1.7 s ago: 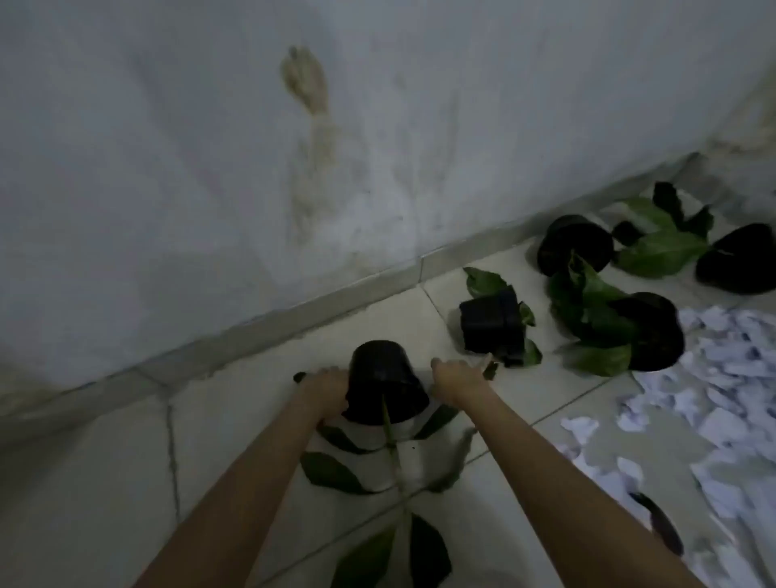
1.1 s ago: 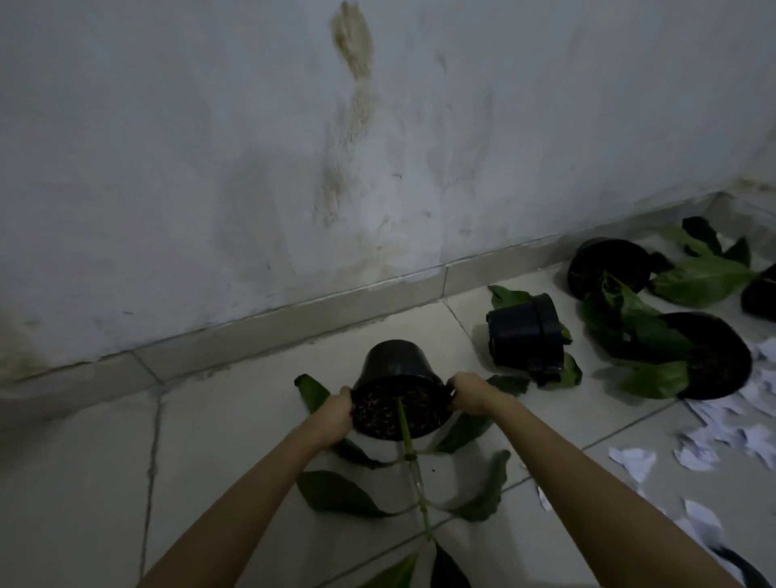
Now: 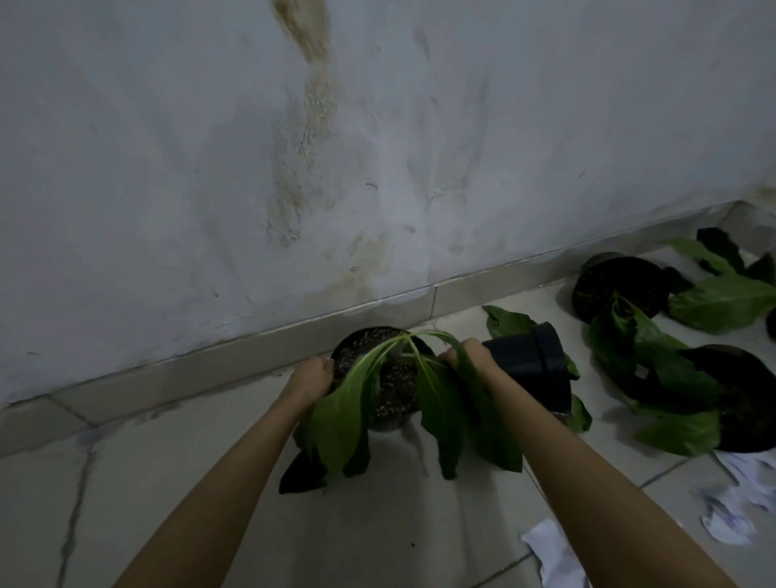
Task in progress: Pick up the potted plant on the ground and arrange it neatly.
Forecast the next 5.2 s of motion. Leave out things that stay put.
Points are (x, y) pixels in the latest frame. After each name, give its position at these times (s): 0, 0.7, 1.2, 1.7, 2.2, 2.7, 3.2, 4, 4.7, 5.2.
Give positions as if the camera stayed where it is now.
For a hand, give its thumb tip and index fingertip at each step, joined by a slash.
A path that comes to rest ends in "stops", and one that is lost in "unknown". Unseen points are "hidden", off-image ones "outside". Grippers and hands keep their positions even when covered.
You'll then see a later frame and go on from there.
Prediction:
black potted plant with long drooping leaves: (386, 378) (380, 377) (383, 364) (383, 357) (389, 348) stops
black potted plant with short leaves: (532, 369) (532, 369) (532, 369) (532, 369) (532, 369) (532, 369) (527, 358) (515, 344) (483, 318) (482, 320)
left hand: (331, 359)/(329, 376) (383, 520)/(387, 502) (350, 401)/(345, 388) (375, 413)/(359, 386) (496, 443)/(463, 425) (548, 397)/(519, 376) (576, 363)/(518, 329) (500, 344)/(487, 337) (472, 337)/(464, 325) (479, 361)/(460, 325)
right hand: (441, 357)/(448, 361) (397, 488)/(395, 476) (393, 406)/(395, 397) (399, 395)/(399, 381) (497, 419)/(495, 414) (599, 389)/(600, 390) (622, 428)/(635, 434) (540, 371)/(524, 369) (509, 343)/(506, 341) (516, 344)/(517, 339)

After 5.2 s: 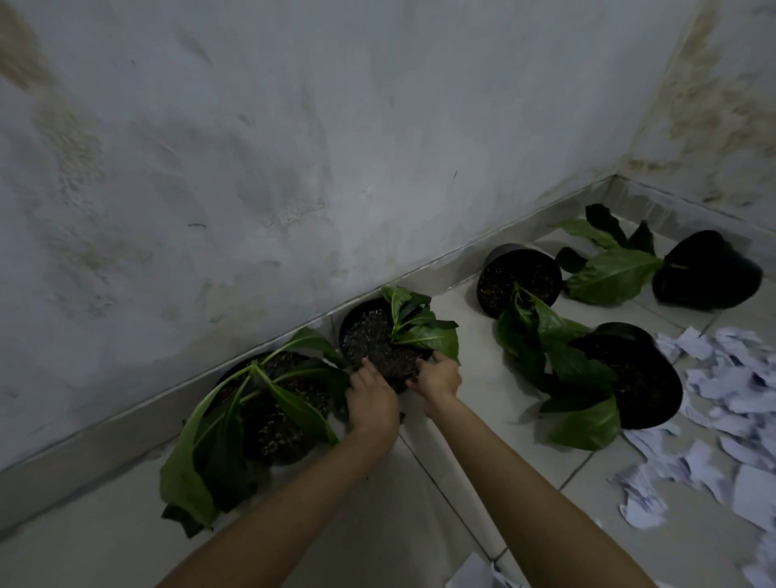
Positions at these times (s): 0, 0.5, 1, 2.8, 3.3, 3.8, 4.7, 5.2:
black potted plant with short leaves: (383, 343) (374, 339) (366, 341) (349, 330) stops
black potted plant with broad leaves: (628, 376) (628, 376) (628, 376) (607, 370) (538, 355) (495, 338) (463, 304) (467, 273)
left hand: (383, 390)/(357, 355) (358, 368)/(349, 366) (362, 366)/(363, 363) (560, 324)/(559, 331) (488, 315)/(482, 318) (442, 307)/(437, 304) (417, 304)/(418, 299) (419, 302)/(403, 291)
right hand: (418, 364)/(422, 356) (401, 366)/(404, 355) (391, 375)/(385, 374) (663, 348)/(665, 345) (582, 351)/(580, 356) (535, 358)/(530, 358) (495, 323)/(498, 320) (541, 308)/(537, 305)

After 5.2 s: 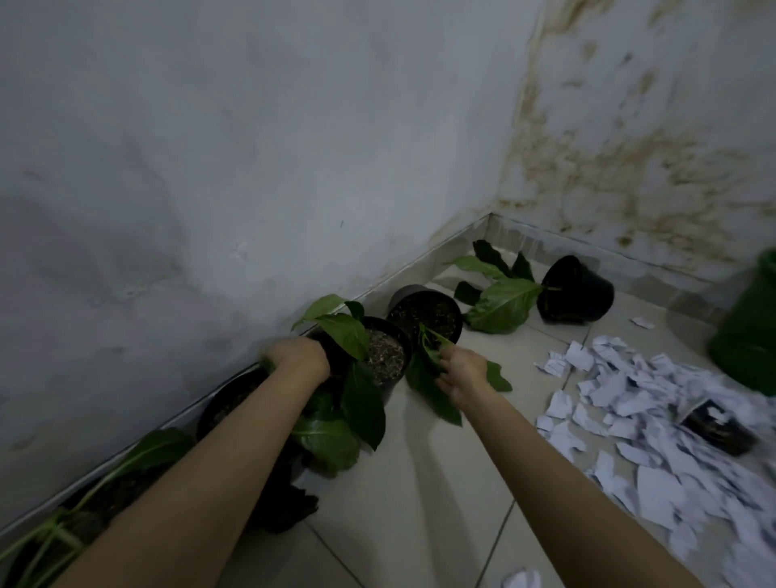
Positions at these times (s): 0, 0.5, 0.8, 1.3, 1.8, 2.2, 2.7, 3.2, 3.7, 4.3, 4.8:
black potted plant with pointed leaves: (424, 316) (424, 316) (424, 316) (429, 318) (432, 318) (456, 317) (433, 319) (424, 319) (417, 311) (409, 302) (406, 302)
left hand: (317, 367)/(298, 355) (433, 255)/(417, 247) (426, 311)/(409, 298) (415, 307)/(405, 282) (404, 301)/(405, 297) (429, 304)/(426, 309) (422, 326)/(417, 328) (423, 315)/(406, 296) (438, 320)/(437, 313) (431, 308)/(431, 295) (514, 260)/(505, 255)
right hand: (442, 353)/(438, 349) (498, 249)/(491, 248) (504, 306)/(494, 309) (514, 313)/(520, 308) (523, 296)/(534, 294) (503, 336)/(500, 345) (457, 331)/(455, 334) (452, 327)/(463, 321) (447, 328)/(448, 326) (464, 307)/(462, 315) (636, 265)/(613, 269)

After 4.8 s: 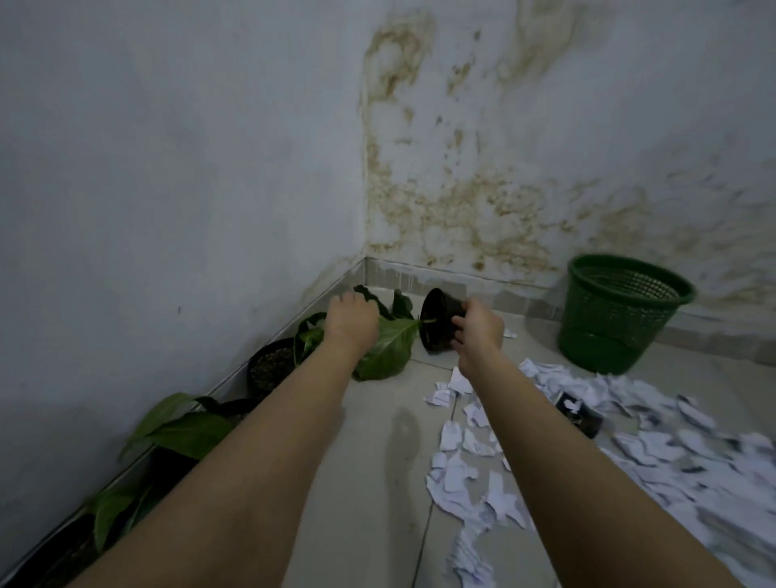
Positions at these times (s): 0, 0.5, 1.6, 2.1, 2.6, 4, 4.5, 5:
black potted plant with tall upright leaves: (443, 320) (443, 320) (445, 316) (446, 320) (432, 320) hidden (357, 323) (357, 323)
left hand: (367, 314)/(361, 309) (458, 319)/(438, 317) (418, 320)/(417, 304) (402, 322)/(403, 302) (405, 311)/(413, 288) unknown
right hand: (465, 303)/(448, 310) (525, 322)/(501, 325) (456, 315)/(471, 310) (449, 319)/(463, 306) (427, 330)/(427, 330) (373, 330)/(384, 324) (469, 329)/(479, 327) (583, 312)/(589, 297)

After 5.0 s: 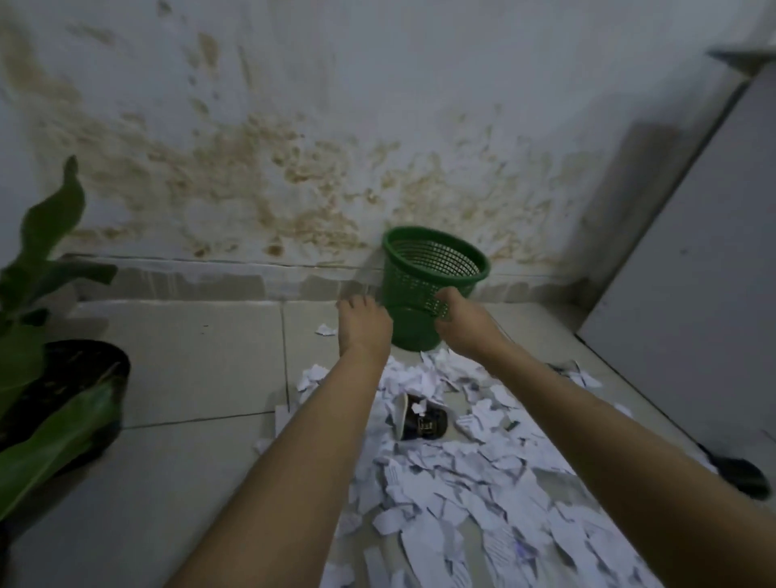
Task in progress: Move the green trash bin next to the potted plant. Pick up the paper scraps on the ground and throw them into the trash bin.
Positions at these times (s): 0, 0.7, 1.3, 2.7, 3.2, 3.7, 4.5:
green mesh trash bin: (427, 286) (427, 286) (435, 285) (258, 443) outside outside outside
left hand: (373, 319)/(369, 306) (398, 285)/(394, 273) (342, 319)/(342, 306) (227, 576)/(234, 542) outside unknown
right hand: (438, 319)/(436, 296) (463, 303)/(462, 286) (433, 299)/(427, 272) (420, 488)/(371, 477) outside outside outside

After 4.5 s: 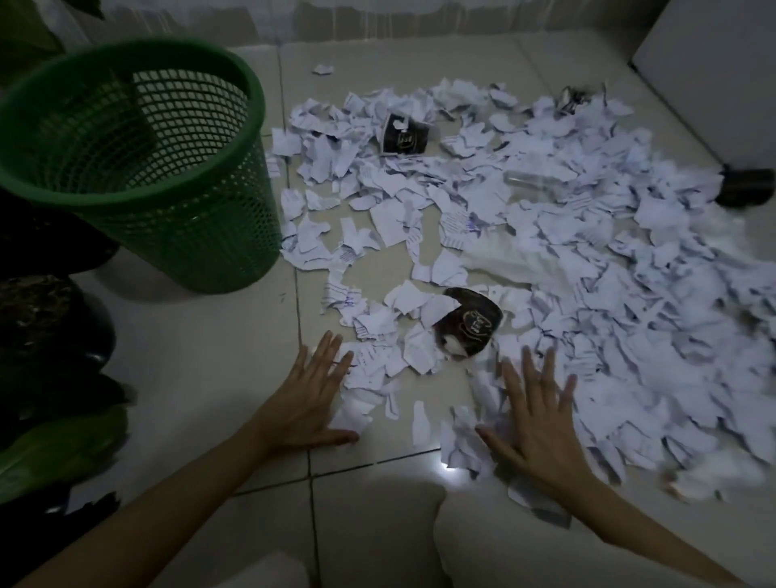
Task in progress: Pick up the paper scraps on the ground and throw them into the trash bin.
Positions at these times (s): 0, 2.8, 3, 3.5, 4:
handful of white paper scraps: (378, 358) (494, 239) (508, 176) outside outside
left hand: (364, 427)/(343, 354) (494, 211)/(466, 225) (506, 145)/(512, 178) outside outside
right hand: (475, 418)/(508, 349) (511, 225)/(508, 235) (528, 139)/(499, 171) outside outside

